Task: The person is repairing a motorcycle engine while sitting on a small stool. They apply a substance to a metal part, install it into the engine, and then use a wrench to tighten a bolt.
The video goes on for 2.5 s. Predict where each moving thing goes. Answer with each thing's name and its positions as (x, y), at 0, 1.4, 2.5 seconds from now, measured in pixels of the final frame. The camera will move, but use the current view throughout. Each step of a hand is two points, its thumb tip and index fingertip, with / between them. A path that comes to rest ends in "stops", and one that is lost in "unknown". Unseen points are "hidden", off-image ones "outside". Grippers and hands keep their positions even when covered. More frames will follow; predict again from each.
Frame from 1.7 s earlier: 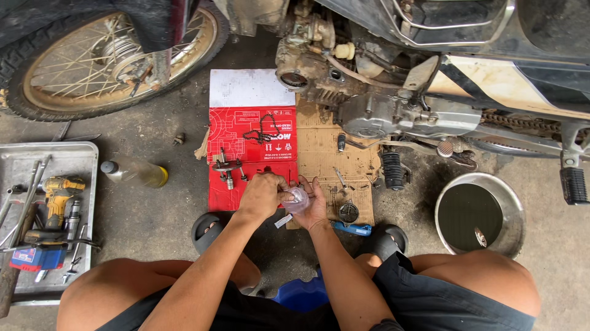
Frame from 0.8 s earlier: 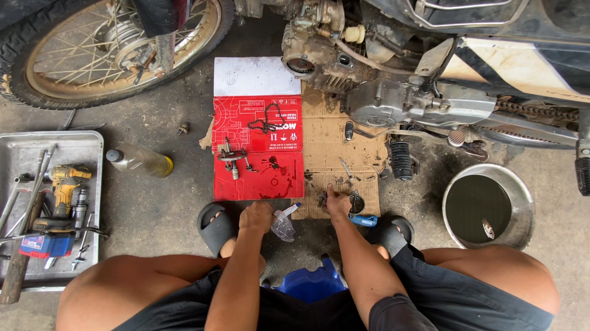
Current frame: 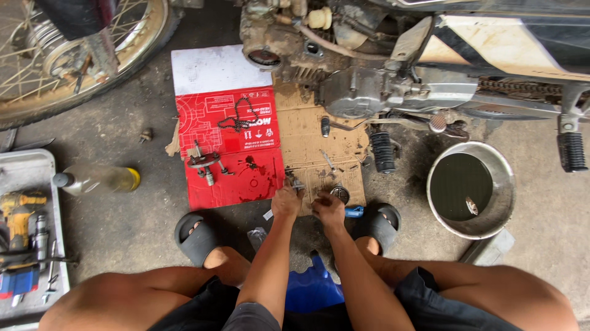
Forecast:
silver flanged metal engine part: (296, 185) (315, 189) (299, 166)
left hand: (305, 191)/(288, 185) (325, 207)/(330, 193) (298, 184)/(302, 155)
right hand: (311, 203)/(318, 194) (351, 186)/(350, 182) (314, 177)/(309, 166)

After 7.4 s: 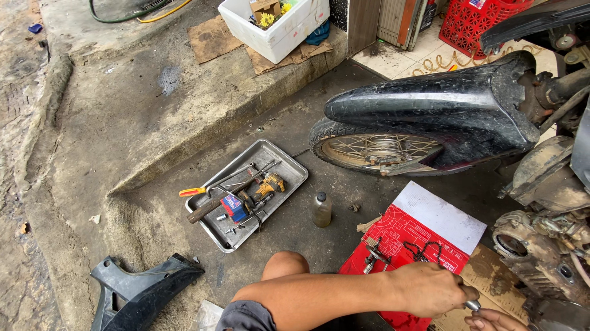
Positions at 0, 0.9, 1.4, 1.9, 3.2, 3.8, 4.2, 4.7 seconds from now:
silver flanged metal engine part: (472, 305) (472, 311) (484, 314) (477, 317) (485, 313) (488, 315) (487, 318) (491, 323)
left hand: (445, 301)/(463, 302) (465, 316)/(463, 310) (462, 315)/(471, 315) (448, 312)/(472, 306) (477, 323)/(477, 316) (481, 326)/(490, 321) (477, 328)/(487, 323) (468, 313)/(485, 311)
right hand: (479, 315)/(476, 316) (482, 322)/(476, 317) (501, 327)/(495, 328) (486, 328)/(484, 323) outside/(505, 326) outside/(505, 327) outside/(501, 325) outside

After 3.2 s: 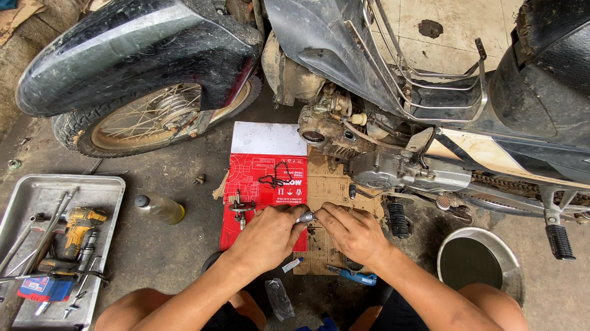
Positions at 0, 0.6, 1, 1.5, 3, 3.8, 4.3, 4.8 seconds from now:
left hand: (303, 230)/(302, 223) (303, 234)/(309, 221) (303, 235)/(310, 223) (297, 224)/(307, 212) (304, 233)/(309, 220) (297, 223)/(307, 210) (305, 226)/(309, 210) (295, 227)/(303, 210)
right hand: (329, 222)/(320, 216) (326, 223)/(319, 218) (326, 222)/(316, 219) (323, 223)/(318, 231) (325, 226)/(316, 226) (324, 220)/(321, 218) (323, 216)/(315, 212) (320, 216)/(318, 225)

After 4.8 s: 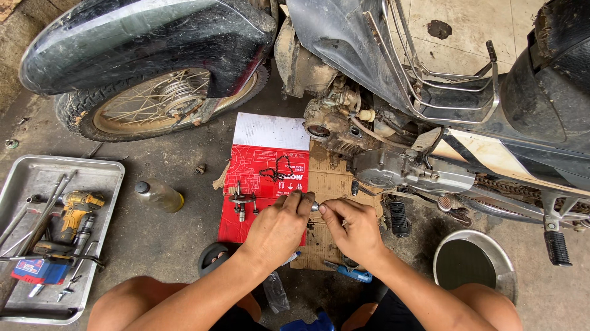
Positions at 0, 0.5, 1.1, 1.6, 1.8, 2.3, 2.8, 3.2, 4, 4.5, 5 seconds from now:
silver flanged metal engine part: (314, 207) (318, 212) (320, 219) (316, 221) (316, 222) (315, 223) (314, 207) (308, 190) (301, 193) (306, 179) hidden
small blue and white sealant tube: (291, 257) (291, 257) (291, 257) (291, 257) (291, 257) (291, 257) (291, 257) (291, 257) (288, 258) (312, 223) (370, 226)
left hand: (299, 220)/(308, 204) (301, 224)/(314, 208) (303, 229)/(312, 220) (298, 237)/(311, 221) (299, 241)/(311, 221) (302, 235)/(311, 220) (317, 211)/(317, 213) (315, 202)/(310, 194) (303, 203)/(300, 194) (311, 199)/(314, 179) (350, 233)/(352, 227)
right hand: (325, 211)/(322, 219) (330, 217)/(326, 224) (326, 227)/(327, 235) (330, 227)/(326, 238) (328, 229)/(325, 240) (326, 227)/(321, 239) (328, 209)/(320, 203) (323, 212)/(318, 205) (292, 265)/(292, 258) (308, 234)/(314, 221) (361, 235)/(363, 229)

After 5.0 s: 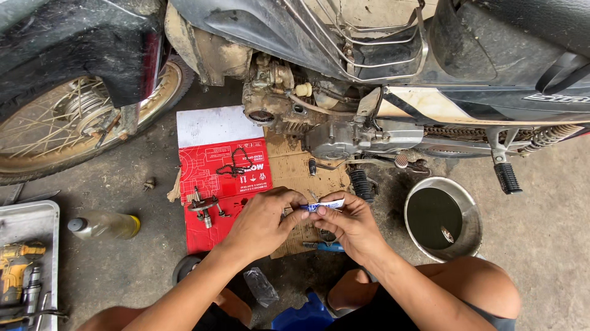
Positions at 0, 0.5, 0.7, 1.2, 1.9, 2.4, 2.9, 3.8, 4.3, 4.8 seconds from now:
silver flanged metal engine part: hidden hidden hidden hidden hidden (287, 224) (300, 222) (305, 221) (304, 223) (300, 223)
small blue and white sealant tube: (324, 206) (325, 214) (323, 213) (320, 215) (343, 193) (327, 212) stops
left hand: (305, 219)/(307, 211) (310, 217)/(307, 217) (309, 209)/(295, 225) (307, 209)/(298, 227) (270, 235)/(259, 242) (297, 248)/(304, 228) (296, 227)/(301, 226) (298, 225)/(303, 230) (296, 226)/(304, 232) (292, 225)/(304, 225)
right hand: (319, 216)/(320, 209) (316, 223)/(308, 223) (313, 224)/(307, 216) (313, 227)/(309, 218) (338, 201)/(332, 192) (327, 220)/(323, 213) (325, 226)/(320, 215) (327, 228)/(325, 217) stops

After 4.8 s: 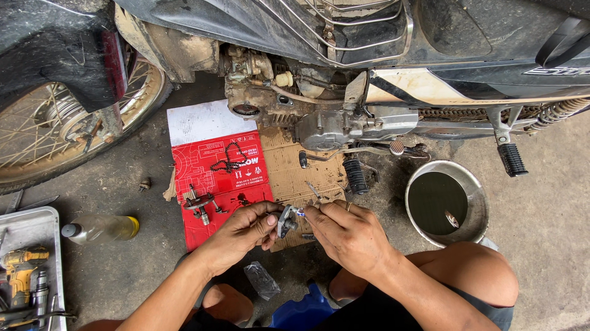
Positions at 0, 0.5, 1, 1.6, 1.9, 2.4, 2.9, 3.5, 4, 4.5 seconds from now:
small blue and white sealant tube: (301, 213) (300, 216) (297, 219) (300, 216) (301, 218) (297, 223) (296, 223) (292, 229) (290, 230) (293, 226)
right hand: (310, 224)/(306, 213) (312, 226)/(305, 216) (312, 229)/(302, 220) (314, 228)/(306, 218) (315, 230)/(306, 220) (313, 234)/(302, 225) (312, 238)/(302, 225) (308, 242)/(297, 232) (309, 242)/(296, 232) (312, 238)/(299, 227)

